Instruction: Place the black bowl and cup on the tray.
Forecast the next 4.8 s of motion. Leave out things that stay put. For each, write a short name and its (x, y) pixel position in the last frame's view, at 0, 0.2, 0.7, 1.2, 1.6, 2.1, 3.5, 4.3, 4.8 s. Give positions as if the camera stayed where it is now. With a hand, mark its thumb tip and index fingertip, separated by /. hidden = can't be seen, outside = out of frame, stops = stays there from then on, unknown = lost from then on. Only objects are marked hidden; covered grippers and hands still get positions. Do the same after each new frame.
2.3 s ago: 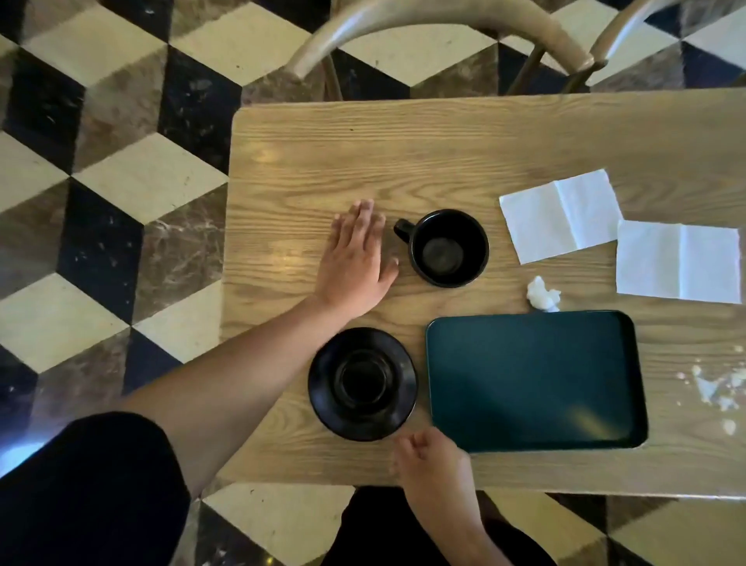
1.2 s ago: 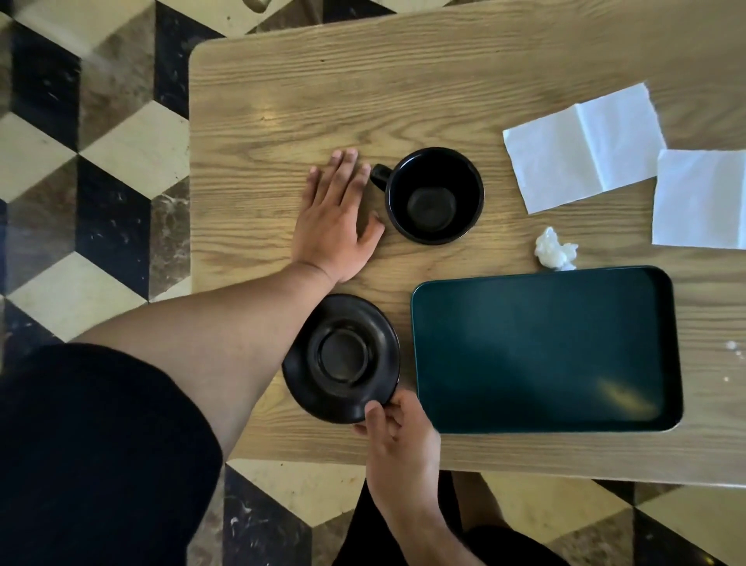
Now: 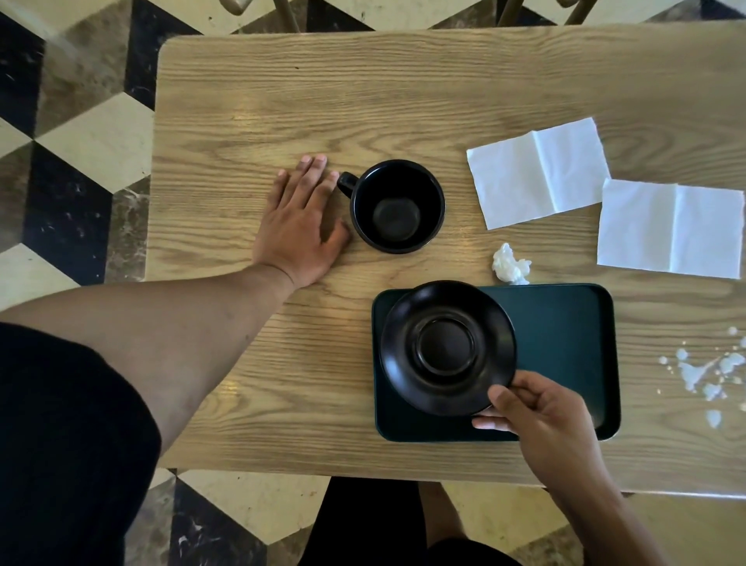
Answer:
black shallow saucer bowl: (448, 348) (438, 348) (428, 340) (425, 329) (428, 333) (425, 333) (426, 376) stops
black cup: (397, 207) (397, 207) (397, 207) (397, 207) (397, 207) (397, 207) (398, 208) (523, 266) (535, 308)
right hand: (496, 391)/(485, 389) (487, 390)/(475, 387) (474, 381)/(465, 377) (466, 374)/(460, 374) (510, 282)/(500, 316) (475, 278)/(448, 265) (439, 225)/(420, 203) (570, 291)/(546, 258) (579, 327)/(564, 290)

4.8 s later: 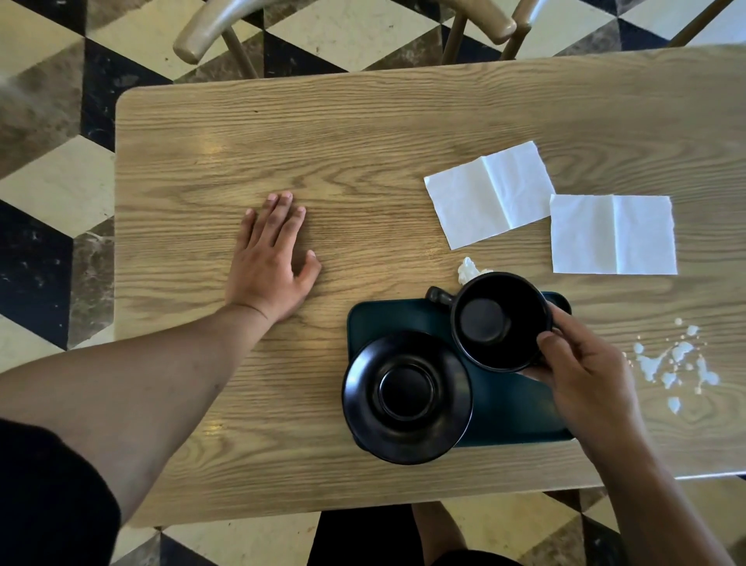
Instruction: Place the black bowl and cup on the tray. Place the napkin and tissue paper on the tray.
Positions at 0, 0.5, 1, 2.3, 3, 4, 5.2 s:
white paper napkin: (490, 195) (490, 195) (490, 195) (495, 189) (599, 208) (574, 427) (599, 410)
left hand: (309, 249)/(294, 206) (308, 249)/(293, 207) (309, 248)/(294, 207) (412, 224)/(394, 179) stops
right hand: (542, 335)/(523, 303) (538, 337)/(520, 310) (537, 334)/(519, 317) (509, 211)/(505, 215) (591, 228)/(596, 205) (537, 397)/(534, 384) (555, 406)/(566, 369)

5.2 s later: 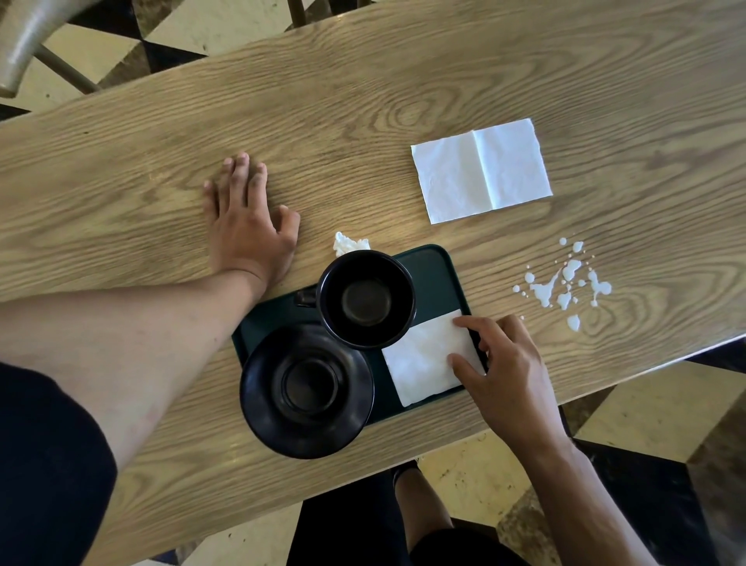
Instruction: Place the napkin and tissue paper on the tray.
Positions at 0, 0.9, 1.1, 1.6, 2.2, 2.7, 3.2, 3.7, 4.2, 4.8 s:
white paper napkin: (481, 170) (477, 167) (474, 166) (489, 195) (446, 377) (423, 361) (431, 357) stops
crumpled white tissue: (350, 244) (350, 244) (350, 244) (350, 244) (350, 244) (350, 244) (350, 244) (350, 244) (346, 248) (440, 241)
right hand: (453, 356)/(458, 317) (487, 173)/(488, 177) (490, 175)/(487, 179) (511, 202)/(516, 187) (456, 356)/(453, 327) (444, 345)/(440, 310) (485, 331)/(482, 314) (385, 226)/(378, 211) (339, 250)/(344, 235) (454, 236)/(457, 240)

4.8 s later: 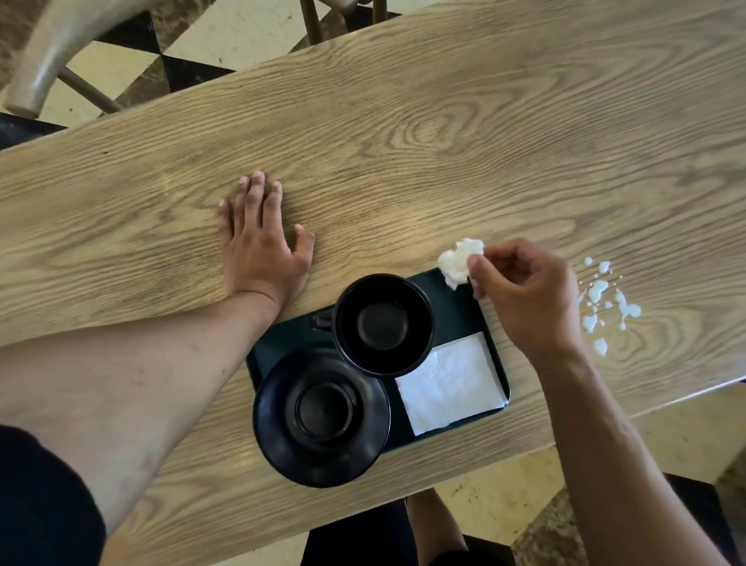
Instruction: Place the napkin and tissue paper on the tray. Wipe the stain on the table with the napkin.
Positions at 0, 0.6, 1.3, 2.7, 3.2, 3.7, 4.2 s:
white paper napkin: (451, 383) (451, 383) (445, 385) (497, 374) (657, 302) (702, 252) (682, 213)
crumpled white tissue: (459, 263) (452, 319) stops
left hand: (296, 226)/(268, 185) (294, 225)/(266, 184) (293, 226)/(265, 184) (293, 228)/(267, 184) (348, 166)/(334, 138) (542, 210)/(549, 159) (532, 204)/(549, 158)
right hand: (474, 257)/(477, 262) (476, 338)/(472, 325) (480, 356)/(470, 339) (530, 354)/(532, 350) (690, 309)/(707, 292) (744, 277)/outside (678, 222)/(674, 211)

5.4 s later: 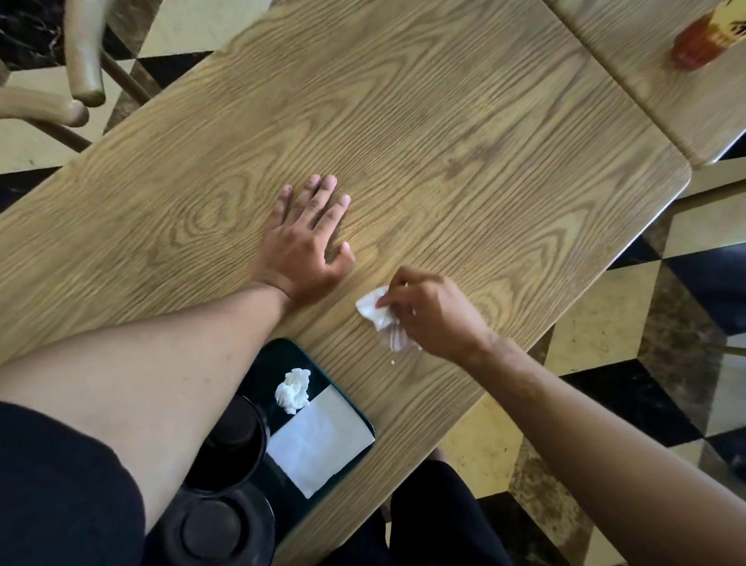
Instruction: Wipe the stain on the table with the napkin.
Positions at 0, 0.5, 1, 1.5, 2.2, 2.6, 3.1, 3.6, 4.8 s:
white paper napkin: (379, 307) (444, 261) (431, 246) (373, 310) (458, 327) (443, 302) (383, 355) (369, 339) (452, 261)
right hand: (398, 309)/(379, 307) (452, 277)/(439, 267) (445, 253)/(434, 240) (390, 301)/(370, 305) (460, 335)/(458, 312) (462, 307)/(444, 299) (395, 344)/(394, 345) (379, 334)/(371, 332) (461, 260)/(457, 256)

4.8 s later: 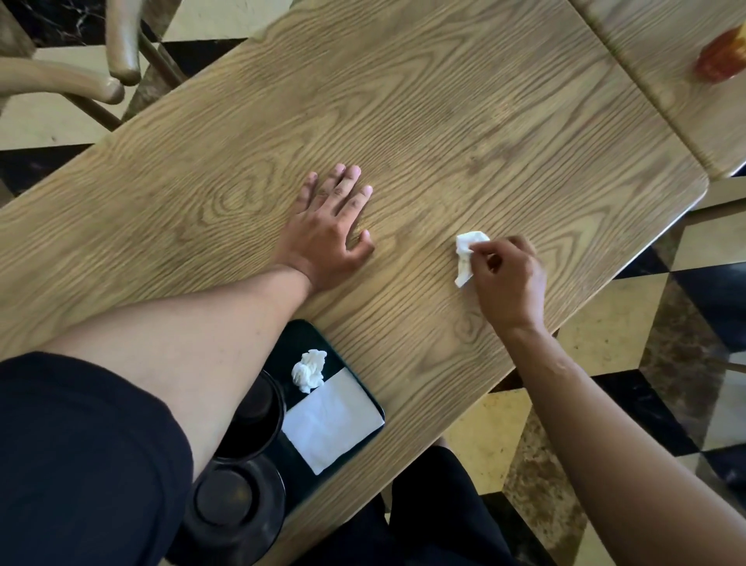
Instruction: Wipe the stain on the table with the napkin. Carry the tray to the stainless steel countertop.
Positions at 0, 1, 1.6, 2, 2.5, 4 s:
white paper napkin: (469, 256) (436, 355) (270, 334) (286, 351) (302, 351) (302, 351)
left hand: (361, 229)/(358, 186) (231, 277)/(233, 238) (202, 278)/(202, 240) (204, 277)/(204, 244) (207, 279)/(209, 247) outside
right hand: (477, 256)/(474, 251) (448, 361)/(438, 355) (298, 327)/(278, 329) (312, 340)/(292, 349) (339, 333)/(324, 314) (410, 440)/(418, 456)

